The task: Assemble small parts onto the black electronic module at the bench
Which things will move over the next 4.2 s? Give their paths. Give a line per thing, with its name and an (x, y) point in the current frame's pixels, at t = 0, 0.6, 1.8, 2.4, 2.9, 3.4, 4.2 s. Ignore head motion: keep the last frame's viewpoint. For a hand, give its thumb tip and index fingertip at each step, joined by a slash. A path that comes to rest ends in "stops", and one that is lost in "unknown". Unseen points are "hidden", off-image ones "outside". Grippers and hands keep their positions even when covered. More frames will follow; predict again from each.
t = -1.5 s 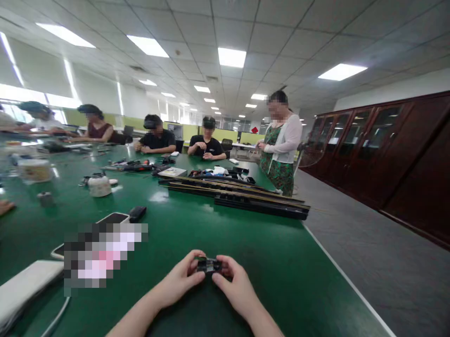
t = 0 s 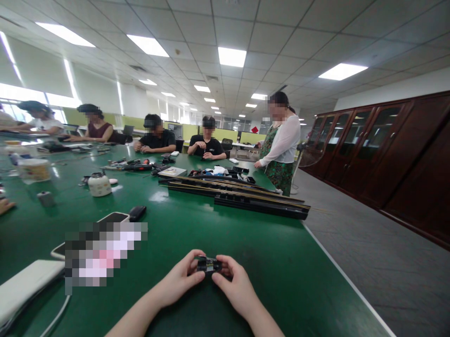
small green circuit board: hidden hidden (210, 264) (225, 254) (232, 249) (235, 248) (236, 247)
right hand: (215, 276)/(215, 258) (214, 276)/(214, 258) (216, 275)/(213, 266) (224, 259)/(225, 252) (232, 253)/(235, 246) (237, 250)/(239, 244) (238, 249)/(237, 246)

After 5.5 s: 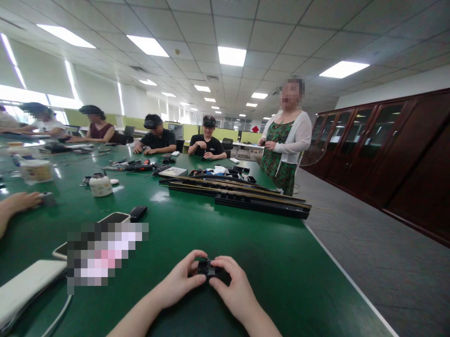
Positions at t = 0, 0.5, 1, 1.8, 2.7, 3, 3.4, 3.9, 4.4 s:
right hand: (214, 281)/(210, 266) (215, 278)/(213, 259) (215, 276)/(215, 257) (215, 273)/(214, 258) (216, 274)/(216, 255) (215, 275)/(217, 254) (214, 280)/(210, 268) (213, 280)/(210, 271) (217, 270)/(216, 262)

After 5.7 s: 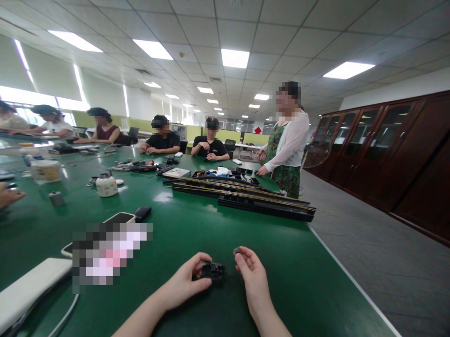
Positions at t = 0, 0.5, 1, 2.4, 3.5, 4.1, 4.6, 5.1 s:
small green circuit board: (236, 251) (238, 249) (239, 249) (228, 255) (214, 264) hidden hidden hidden
right hand: (237, 253)/(239, 249) (239, 253)/(242, 248) (240, 252)/(241, 247) (229, 260)/(229, 253) (219, 284)/(215, 266) (220, 277)/(221, 257) stops

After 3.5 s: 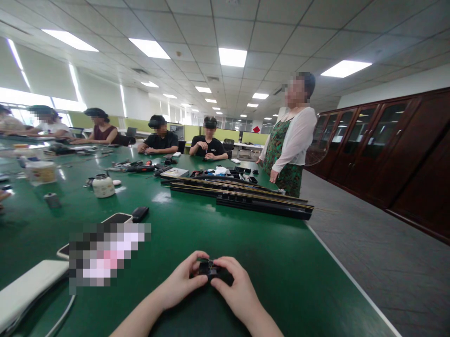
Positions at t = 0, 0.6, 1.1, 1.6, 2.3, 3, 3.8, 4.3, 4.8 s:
right hand: (216, 282)/(212, 265) (217, 276)/(218, 256) (218, 272)/(218, 256) (218, 273)/(219, 254) (219, 272)/(220, 254) (218, 273)/(219, 254) (218, 276)/(219, 256) (216, 281)/(212, 269) (217, 279)/(213, 269)

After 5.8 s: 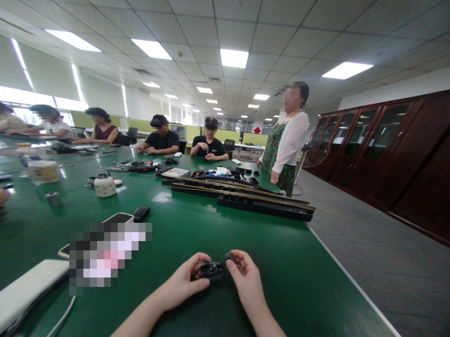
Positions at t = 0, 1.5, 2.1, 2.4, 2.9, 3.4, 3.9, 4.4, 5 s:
small green circuit board: (229, 256) (235, 250) (234, 251) (228, 255) (219, 263) (212, 266) (213, 268) hidden hidden
right hand: (228, 261)/(229, 254) (237, 254)/(238, 248) (235, 253)/(236, 248) (229, 259)/(230, 253) (221, 271)/(220, 261) (218, 280)/(213, 271) (219, 284)/(212, 274) (220, 284)/(217, 258) (220, 279)/(219, 256)

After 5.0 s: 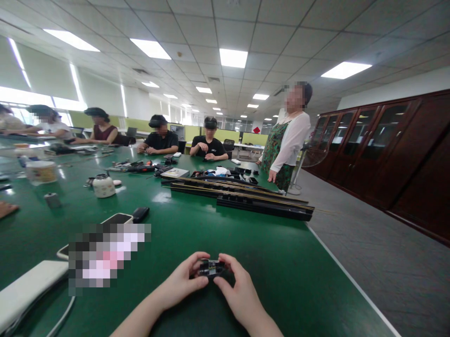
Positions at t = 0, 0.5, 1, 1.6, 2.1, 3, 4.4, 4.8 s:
small green circuit board: hidden hidden hidden hidden hidden (212, 266) (227, 257) (231, 253)
right hand: (220, 279)/(219, 256) (221, 279)/(219, 254) (219, 278)/(219, 257) (218, 276)/(218, 264) (218, 279)/(218, 260) (218, 283)/(214, 272) (228, 261)/(229, 253) (231, 258)/(234, 250)

